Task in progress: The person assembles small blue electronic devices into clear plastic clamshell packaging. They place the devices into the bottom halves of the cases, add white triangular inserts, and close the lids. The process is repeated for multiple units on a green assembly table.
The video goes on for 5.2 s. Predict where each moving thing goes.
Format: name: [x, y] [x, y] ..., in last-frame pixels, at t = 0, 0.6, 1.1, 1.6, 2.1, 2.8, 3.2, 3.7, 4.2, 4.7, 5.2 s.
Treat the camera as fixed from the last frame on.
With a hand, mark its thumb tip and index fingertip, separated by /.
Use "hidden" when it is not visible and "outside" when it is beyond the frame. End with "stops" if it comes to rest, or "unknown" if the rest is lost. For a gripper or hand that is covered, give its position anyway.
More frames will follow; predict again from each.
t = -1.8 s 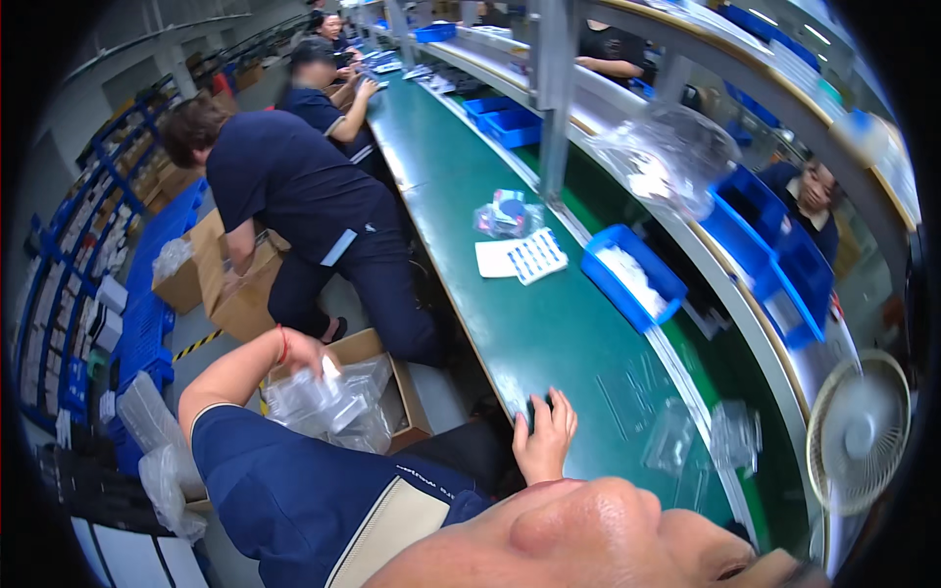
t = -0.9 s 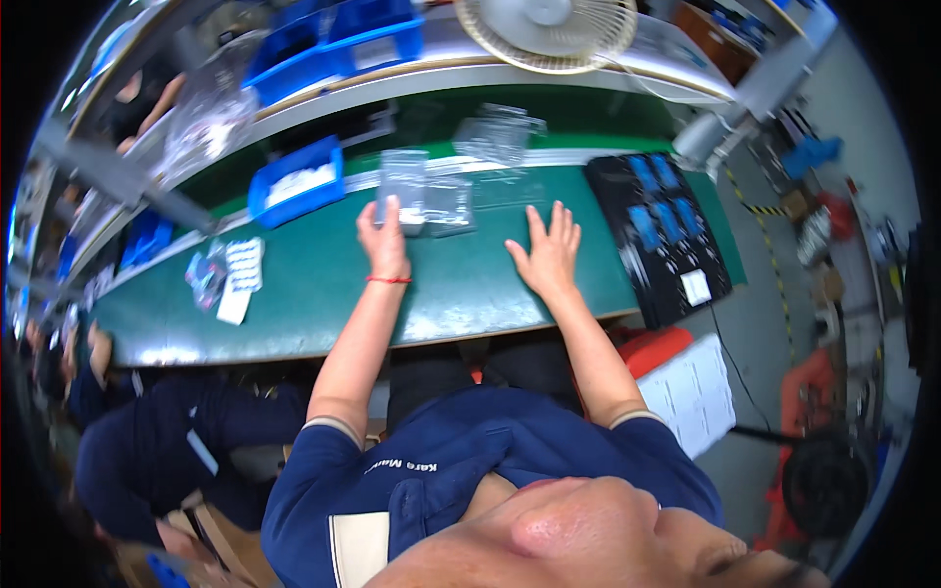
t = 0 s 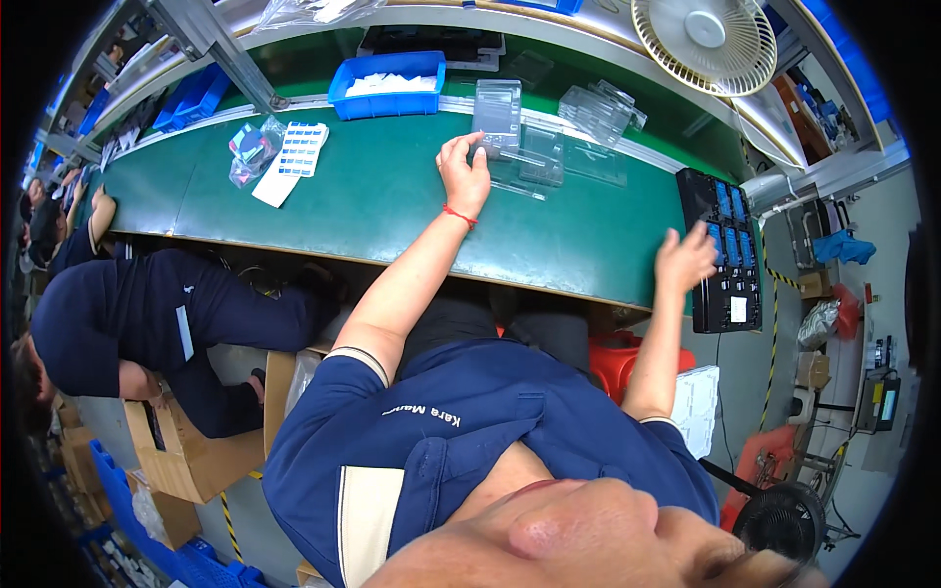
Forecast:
clear plastic tray: hidden [541, 157] [557, 163] [526, 175] [511, 168] [531, 180] [518, 193] [446, 201] [425, 183] stops
clear plastic tray: hidden hidden hidden hidden hidden hidden [517, 204] [539, 207] [492, 201] [462, 187] [462, 187]
clear plastic tray: hidden hidden hidden hidden hidden hidden hidden hidden hidden [535, 153] [533, 195]
clear plastic tray: hidden hidden hidden hidden hidden hidden hidden hidden hidden [534, 155] [531, 197]
clear plastic tray: hidden hidden hidden hidden hidden hidden hidden hidden hidden [533, 155] [531, 197]
left hand: [481, 152]/[481, 137] [499, 151]/[498, 125] [503, 161]/[503, 148] [502, 163]/[504, 162] [483, 160]/[491, 153] [503, 183]/[506, 185] [501, 190]/[503, 200] [422, 198]/[424, 200] [492, 238]/[485, 200] [471, 217]/[459, 185] [528, 187]/[529, 193]
right hand: [673, 232]/[705, 223] [555, 179]/[564, 167] [571, 178]/[578, 172] [527, 183]/[534, 166] [522, 200]/[516, 175] [510, 220]/[530, 157] [508, 209]/[518, 169] [532, 203]/[535, 182] [593, 168]/[586, 155] [545, 189]/[553, 180] [536, 204]/[542, 211]

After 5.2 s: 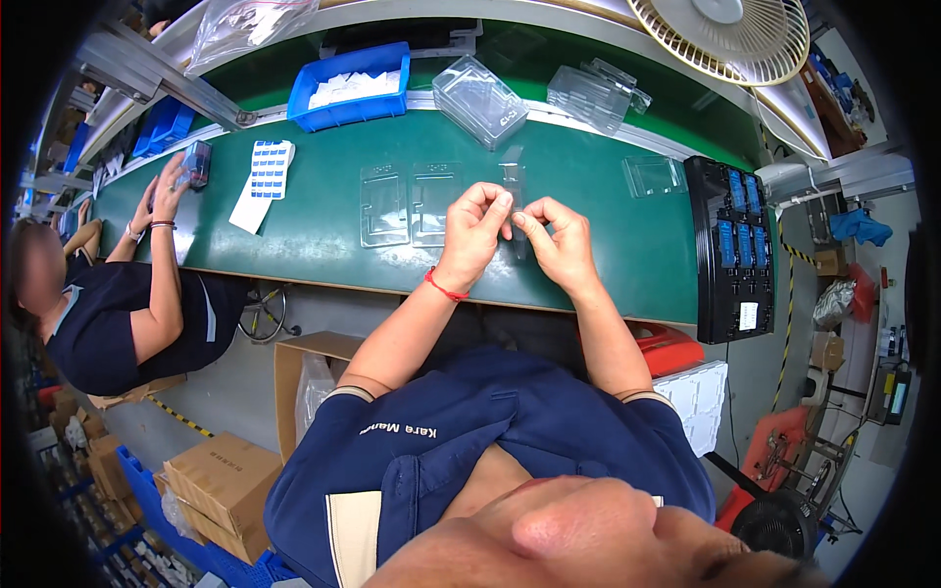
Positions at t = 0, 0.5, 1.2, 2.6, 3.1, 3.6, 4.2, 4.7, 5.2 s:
clear plastic tray: [513, 203] [513, 212] [556, 190] stops
clear plastic tray: [513, 203] [614, 212] stops
blue phone battery: hidden hidden hidden hidden hidden hidden hidden [469, 236] [381, 198]
blue phone battery: hidden hidden hidden hidden hidden hidden hidden [477, 241] [354, 266]
blue phone battery: hidden hidden hidden hidden hidden hidden hidden [478, 240] [354, 268]
blue phone battery: hidden hidden hidden hidden hidden hidden hidden [475, 241] [353, 270]
blue phone battery: hidden hidden hidden hidden hidden hidden hidden [472, 242] [351, 271]
left hand: [507, 195]/[509, 200] [491, 198]/[492, 203] [476, 204]/[453, 175] [474, 239]/[467, 220] [468, 237]/[465, 223] [464, 236]/[461, 228] [466, 232]/[466, 226] [481, 253]/[487, 217] [359, 281]/[358, 247]
right hand: [517, 214]/[525, 219] [489, 230]/[521, 196] [580, 202]/[610, 188] [710, 232]/[726, 234] [745, 190]/[758, 194] [736, 181]/[757, 186] [721, 174]/[740, 179] [465, 226]/[462, 219] [397, 181]/[392, 161]

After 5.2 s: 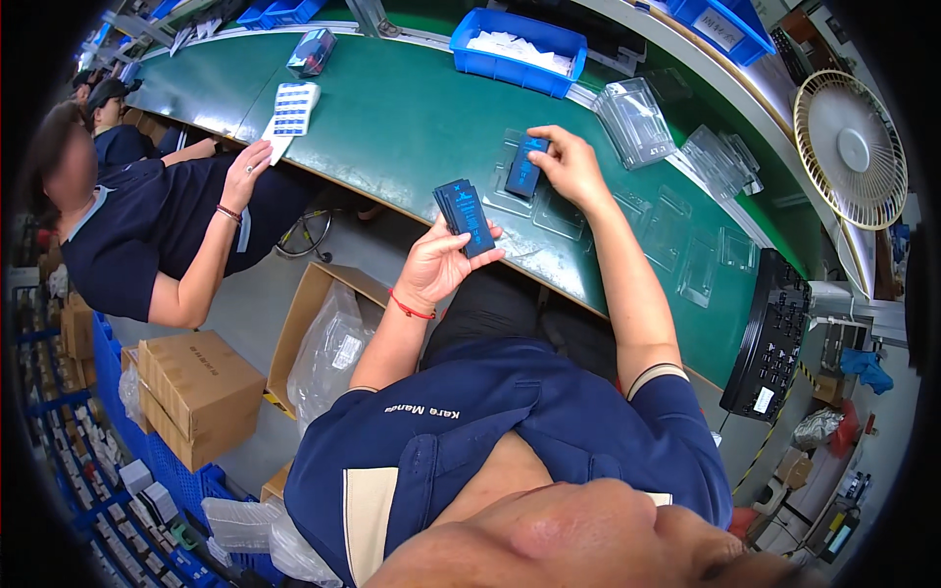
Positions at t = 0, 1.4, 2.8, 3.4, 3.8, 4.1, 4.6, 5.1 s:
blue phone battery: [466, 218] [552, 206] [560, 190] stops
blue phone battery: [463, 219] [509, 201] [630, 218] [623, 226] [634, 228] stops
blue phone battery: [462, 220] [495, 205] [561, 244] [574, 246] [638, 241] [655, 222] stops
blue phone battery: [459, 220] [489, 207] [554, 242] [565, 244] [603, 241] [625, 250] [626, 249] [695, 268]
left hand: [467, 234]/[474, 200] [512, 223]/[504, 190] [563, 257]/[567, 234] [576, 259]/[580, 238] [614, 265]/[613, 237] [629, 266]/[632, 246] [628, 270]/[630, 236] [668, 308]/[688, 265]
right hand: [531, 156]/[532, 136] [549, 213]/[561, 183] [631, 223]/[642, 192] [619, 233]/[625, 213] [646, 236]/[659, 211] [664, 221]/[674, 200] [655, 235]/[671, 210] [697, 269]/[711, 247]

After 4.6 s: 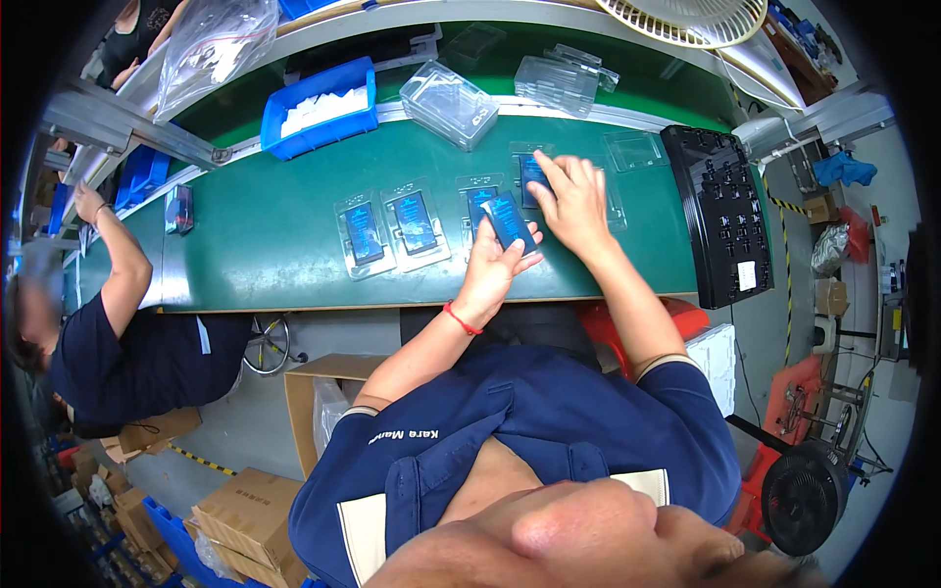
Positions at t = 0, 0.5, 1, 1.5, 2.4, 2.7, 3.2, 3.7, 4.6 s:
clear plastic tray: [534, 179] [534, 179] [534, 179] [533, 193] [489, 212] stops
clear plastic tray: [606, 198] [606, 198] [606, 198] [577, 196] [540, 192] stops
blue phone battery: [534, 179] [532, 178] [532, 178] [533, 190] [488, 208] stops
blue phone battery: [509, 225] [598, 195] [585, 208] [576, 192] [540, 186] stops
white triangular pick: hidden hidden hidden hidden hidden hidden [319, 100] [347, 167] [336, 212]
white triangular pick: hidden hidden hidden hidden hidden hidden [319, 100] [349, 166] [361, 215]
white triangular pick: hidden hidden hidden hidden hidden hidden [319, 100] [349, 170] [359, 234]
white triangular pick: hidden hidden hidden hidden hidden hidden [317, 105] [344, 186] [357, 256]
left hand: [524, 241]/[512, 207] [590, 250]/[586, 198] [587, 256]/[573, 202] [567, 249]/[565, 211] [336, 114]/[327, 97] [336, 129]/[332, 118] [317, 93]/[312, 89] [341, 166]/[336, 155] [355, 231]/[348, 218]
right hand: [533, 192]/[535, 159] [604, 193]/[605, 164] [594, 216]/[592, 189] [577, 197]/[585, 173] [506, 263]/[500, 192] [505, 253]/[499, 193] [504, 255]/[501, 193] [396, 169]/[391, 149] [361, 196]/[365, 196]

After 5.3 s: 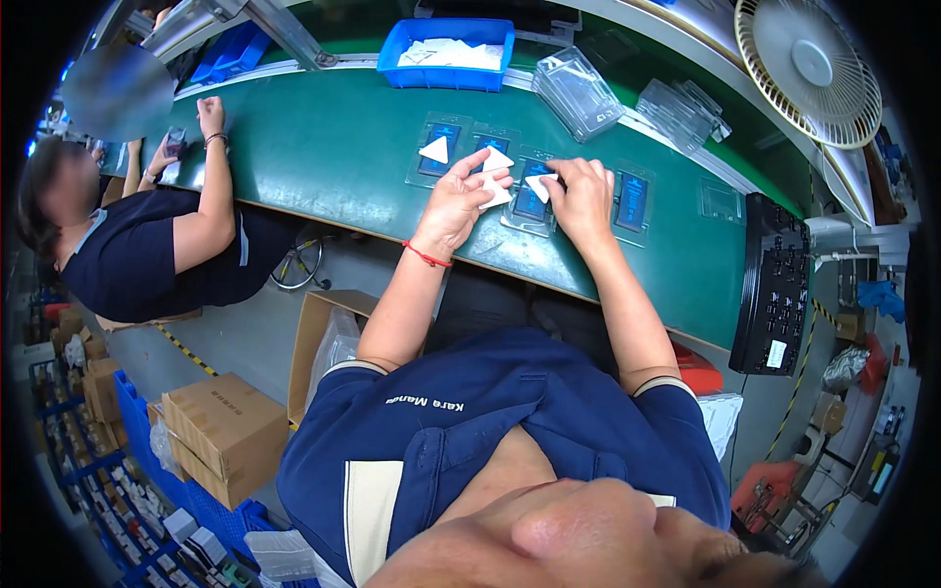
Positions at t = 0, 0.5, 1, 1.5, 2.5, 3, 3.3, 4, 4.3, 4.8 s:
black compartment tray: [773, 285] [773, 285] [773, 285] [773, 285] [773, 285] [773, 285] [778, 293] [748, 443] [690, 445] [713, 437]
clear plastic tray: [438, 151] [438, 151] [438, 151] [388, 142] [323, 135] hidden hidden hidden hidden [258, 137]
clear plastic tray: [490, 159] [490, 159] [490, 159] [490, 159] [357, 140] [290, 128] [288, 130] stops
clear plastic tray: [532, 194] [532, 194] [532, 194] [532, 194] [395, 150] [310, 135] stops
clear plastic tray: [583, 205] [583, 205] [583, 205] [583, 205] [432, 158] [341, 137] stops
clear plastic tray: [631, 204] [631, 204] [631, 204] [631, 204] [477, 155] [383, 146] stops
blue phone battery: [438, 150] [438, 150] [438, 150] [387, 141] [323, 135] hidden hidden hidden hidden [257, 136]
blue phone battery: [490, 156] [490, 156] [490, 156] [490, 156] [356, 140] [289, 128] stops
blue phone battery: [532, 191] [532, 191] [532, 191] [532, 191] [396, 150] [309, 133] stops
blue phone battery: [584, 201] [584, 201] [584, 201] [584, 201] [430, 158] [340, 135] stops
blue phone battery: [631, 201] [631, 201] [631, 201] [631, 201] [478, 153] [383, 143] stops
white triangular pick: [435, 150] [435, 150] [435, 150] [384, 142] [315, 136] hidden hidden hidden hidden [256, 135]
white triangular pick: [497, 159] [497, 159] [497, 159] [497, 159] [355, 135] [279, 128] stops
white triangular pick: [538, 187] [537, 185] [537, 185] [537, 185] [396, 141] [310, 129] stops
white triangular pick: [496, 194] [586, 198] [583, 204] [583, 204] [430, 163] [339, 136] stops
white triangular pick: hidden hidden [467, 57] [540, 102] [478, 158] [383, 142] stops
left hand: [494, 186]/[485, 151] [531, 152]/[520, 110] [471, 58]/[467, 51] [546, 101]/[547, 97] [372, 149]/[355, 119] [295, 118]/[276, 99] [469, 114]/[476, 85] [580, 182]/[593, 168] [582, 190]/[593, 174] [591, 199]/[599, 183]
right hand: [542, 176]/[549, 168] [586, 189]/[587, 184] [588, 190]/[594, 190] [591, 179]/[604, 159] [433, 207]/[428, 163] [664, 208]/[687, 190] [741, 286]/[748, 292] [745, 392]/[743, 405] [703, 400]/[701, 417] [705, 176]/[721, 169]

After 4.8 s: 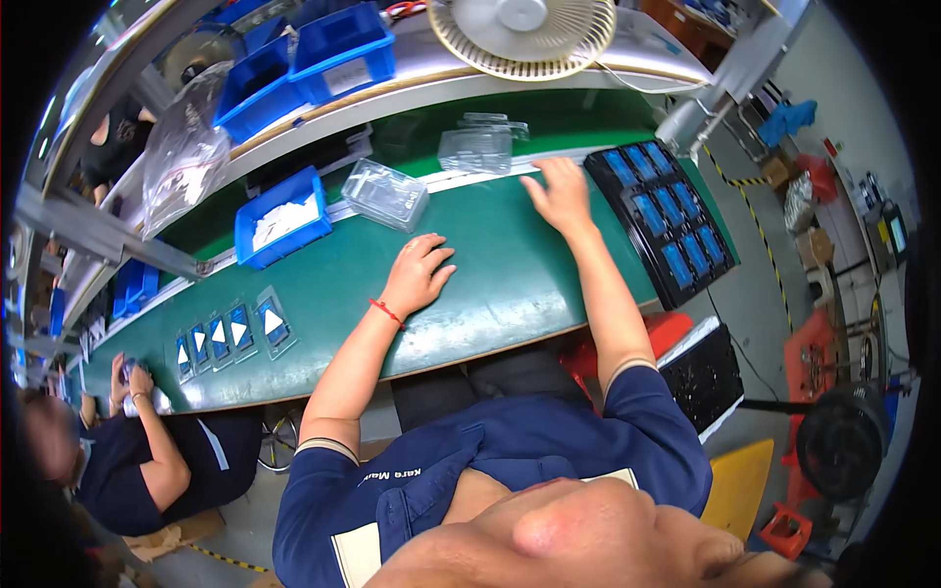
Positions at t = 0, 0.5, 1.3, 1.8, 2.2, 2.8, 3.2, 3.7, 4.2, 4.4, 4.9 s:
clear plastic tray: hidden [462, 148] [442, 242] [435, 256] [451, 261] stops
clear plastic tray: hidden [471, 148] [462, 240] [466, 247] [467, 244] [454, 254] [483, 252] [498, 251] [479, 244] [476, 255] [486, 257]
clear plastic tray: hidden [473, 148] [467, 240] [474, 243] [474, 244] [458, 255] [486, 254] [499, 251] [519, 241] [506, 223] [520, 232]
left hand: [451, 269]/[449, 252] [452, 266]/[450, 252] [448, 243]/[447, 246] [443, 250]/[444, 256] [437, 250]/[438, 245] [441, 260]/[446, 263] [466, 264]/[473, 265] [482, 250]/[484, 256] [455, 240]/[462, 247] [463, 243]/[467, 248] [443, 281]/[425, 260]
right hand: [530, 179]/[539, 163] [486, 164]/[484, 127] [457, 263]/[475, 233] [472, 246]/[474, 244] [466, 264]/[482, 229] [466, 264]/[476, 231] [477, 275]/[496, 216] [498, 269]/[514, 208] [516, 245]/[522, 199] [509, 226]/[525, 183] [575, 224]/[581, 219]

